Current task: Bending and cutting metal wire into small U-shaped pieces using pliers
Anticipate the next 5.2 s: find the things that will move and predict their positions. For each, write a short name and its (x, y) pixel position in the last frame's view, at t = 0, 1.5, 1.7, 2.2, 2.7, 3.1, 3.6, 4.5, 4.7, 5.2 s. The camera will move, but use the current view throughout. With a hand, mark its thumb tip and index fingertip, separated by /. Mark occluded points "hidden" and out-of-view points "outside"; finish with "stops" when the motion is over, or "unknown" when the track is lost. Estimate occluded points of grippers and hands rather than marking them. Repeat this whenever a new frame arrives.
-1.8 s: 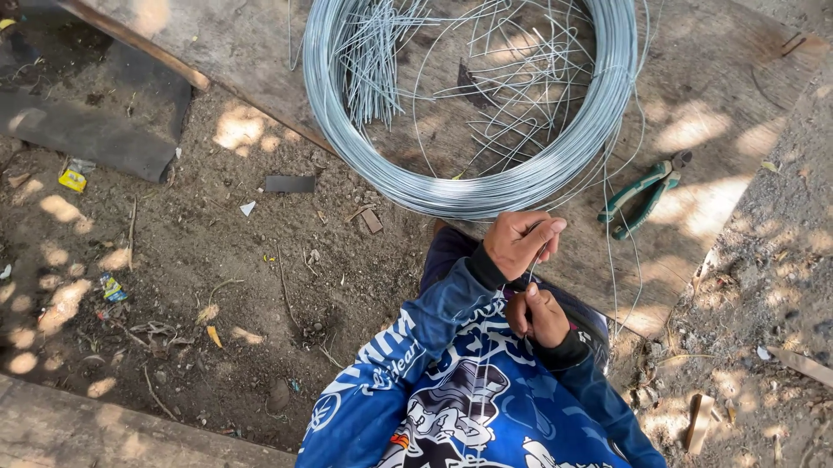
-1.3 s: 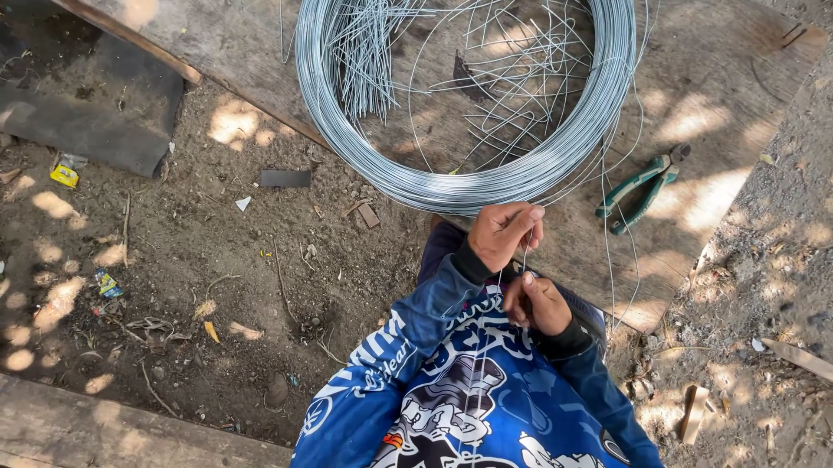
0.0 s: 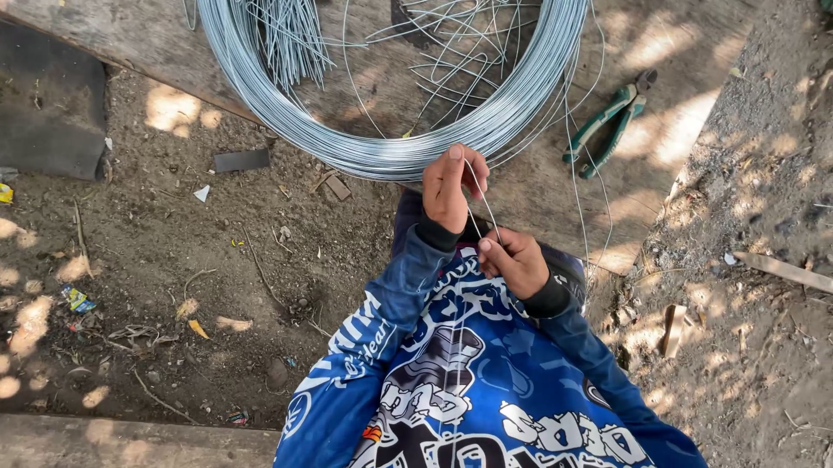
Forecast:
left hand: (454, 146)/(487, 174) (482, 149)/(489, 186) (484, 147)/(490, 185) (442, 135)/(477, 180) (458, 130)/(474, 184) (453, 123)/(478, 175) (449, 134)/(483, 171) (470, 154)/(505, 168) (472, 153)/(489, 180) (470, 153)/(485, 183)
right hand: (483, 243)/(480, 260) (472, 245)/(481, 264) (474, 243)/(482, 257) (472, 261)/(479, 292) (466, 267)/(473, 298) (474, 267)/(484, 299) stops

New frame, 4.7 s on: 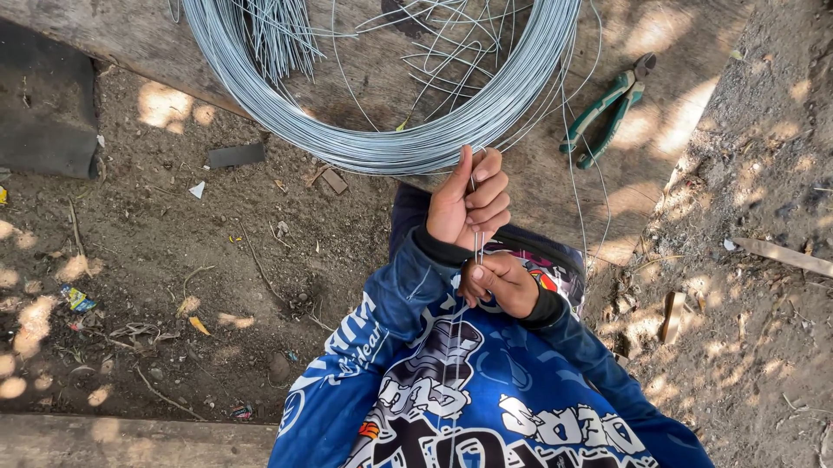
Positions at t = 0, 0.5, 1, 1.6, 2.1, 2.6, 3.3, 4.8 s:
left hand: (462, 147)/(481, 175) (460, 147)/(477, 178) (459, 145)/(474, 177) (465, 139)/(478, 173) (466, 140)/(475, 175) (489, 162)/(524, 183) (491, 202)/(493, 188) outside
right hand: (471, 267)/(483, 298) (473, 266)/(485, 296) (474, 263)/(484, 295) (474, 255)/(483, 287) (475, 254)/(487, 285) (552, 268)/(521, 282) (443, 186)/(441, 170) (483, 171)/(485, 183)

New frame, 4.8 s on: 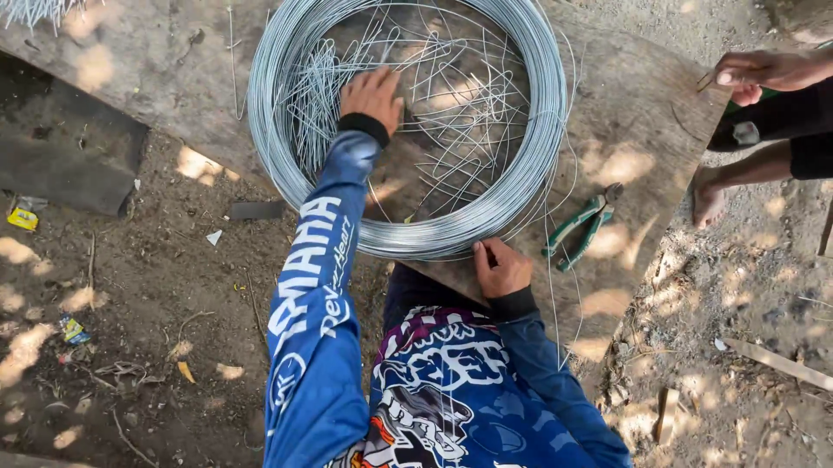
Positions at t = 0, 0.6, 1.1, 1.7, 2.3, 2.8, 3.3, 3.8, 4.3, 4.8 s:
U-shaped silver wire piece: hidden hidden hidden hidden hidden hidden (450, 122) (480, 215) (461, 215) (440, 214)
left hand: (402, 99)/(397, 71) (380, 128)/(364, 127) (423, 96)/(428, 81) (459, 87)/(443, 91) (455, 44)/(453, 55) (453, 44)/(448, 50) (467, 142)/(460, 145) (480, 218)/(474, 222) (465, 196)/(465, 199) (432, 171)/(446, 184)
right hand: (479, 243)/(480, 254) (478, 243)/(481, 255) (483, 241)/(486, 251) (483, 243)/(485, 249) (484, 246)/(486, 253) (482, 249)/(484, 256) (484, 254)/(486, 259) (496, 213)/(488, 210) (475, 218)/(470, 227) (447, 238)/(444, 234)

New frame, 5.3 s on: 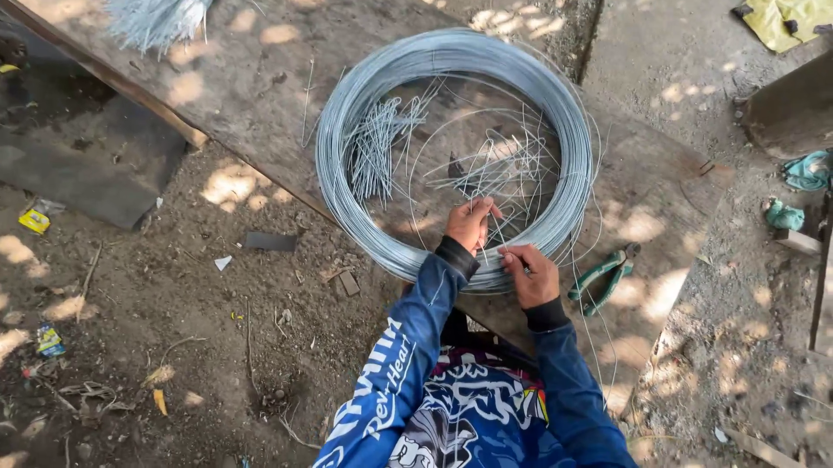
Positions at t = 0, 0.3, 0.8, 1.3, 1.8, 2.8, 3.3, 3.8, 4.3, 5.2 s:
U-shaped silver wire piece: (495, 239) (491, 228) (488, 227) (499, 233) (498, 230) (509, 245) (508, 248) (511, 246) (502, 244) (498, 247)
left hand: (488, 199)/(498, 210) (485, 197)/(496, 206) (489, 195)/(500, 206) (508, 205)/(514, 220) (507, 198)/(507, 217) (516, 213)/(524, 227) (522, 221)/(514, 232) (521, 218)/(524, 240) (496, 202)/(508, 225) (497, 200)/(505, 235)
right hand: (508, 252)/(502, 249) (505, 246)/(498, 244) (496, 252)/(492, 251) (487, 257)/(484, 283) (481, 249)/(483, 274) (523, 237)/(479, 250) (530, 245)/(502, 267) (510, 252)/(508, 255) (503, 272)/(487, 288) (489, 271)/(488, 298)

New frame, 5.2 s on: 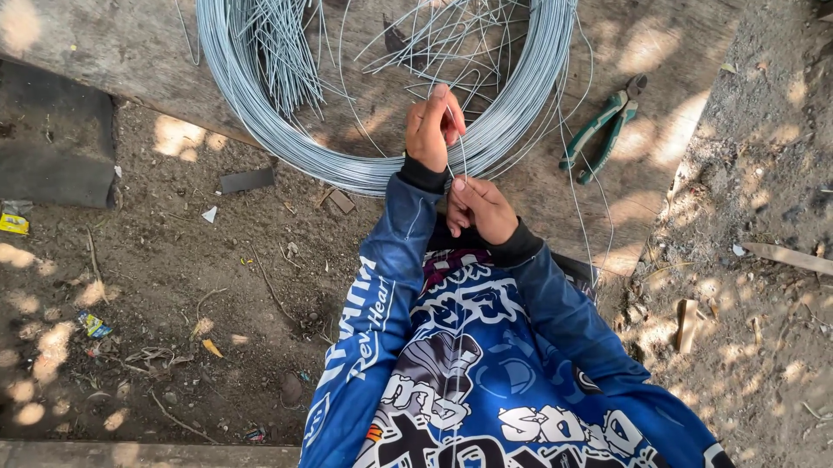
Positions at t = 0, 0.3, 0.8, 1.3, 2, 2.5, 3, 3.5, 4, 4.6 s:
U-shaped silver wire piece: (459, 147) (455, 147) (453, 137) (450, 147) (454, 142) (460, 143) (459, 140) (460, 126) (462, 133) (464, 138)
left hand: (440, 84)/(465, 129) (439, 87)/(459, 135) (424, 84)/(456, 128) (426, 87)/(446, 133) (425, 79)/(455, 124) (445, 82)/(456, 120) (454, 82)/(463, 128) (473, 89)/(454, 126) (475, 98)/(464, 139) (435, 84)/(470, 121)
right hand: (457, 179)/(462, 211) (454, 182)/(461, 212) (466, 175)/(476, 201) (459, 183)/(470, 207) (463, 180)/(472, 207) (478, 160)/(458, 198) (469, 162)/(473, 195) (473, 155)/(474, 190) (478, 156)/(475, 198) (477, 161)/(472, 195)

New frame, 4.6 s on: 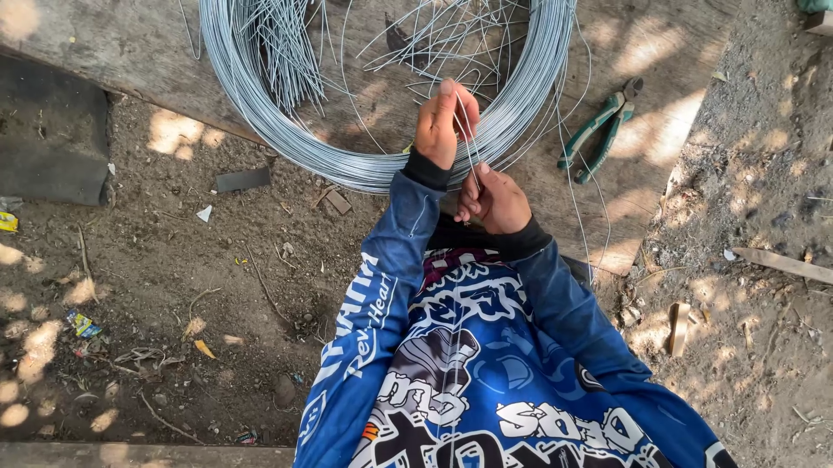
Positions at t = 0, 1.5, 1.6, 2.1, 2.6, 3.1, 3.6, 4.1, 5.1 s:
U-shaped silver wire piece: hidden hidden hidden hidden hidden hidden outside (427, 82) (463, 198)
left hand: (443, 83)/(476, 122) (473, 129)/(478, 117) (462, 133)/(477, 128) (320, 53)/(272, 10) (359, 54)/(356, 58) (432, 16)/outside outside (412, 32)/(432, 39) (431, 174)/(457, 165)
right hand: (481, 162)/(475, 196) (481, 168)/(476, 206) (480, 172)/(459, 192) (481, 186)/(473, 189) (473, 186)/(466, 191) (474, 186)/(469, 193) (474, 187)/(472, 195) (486, 185)/(474, 189) (528, 193)/(508, 203)

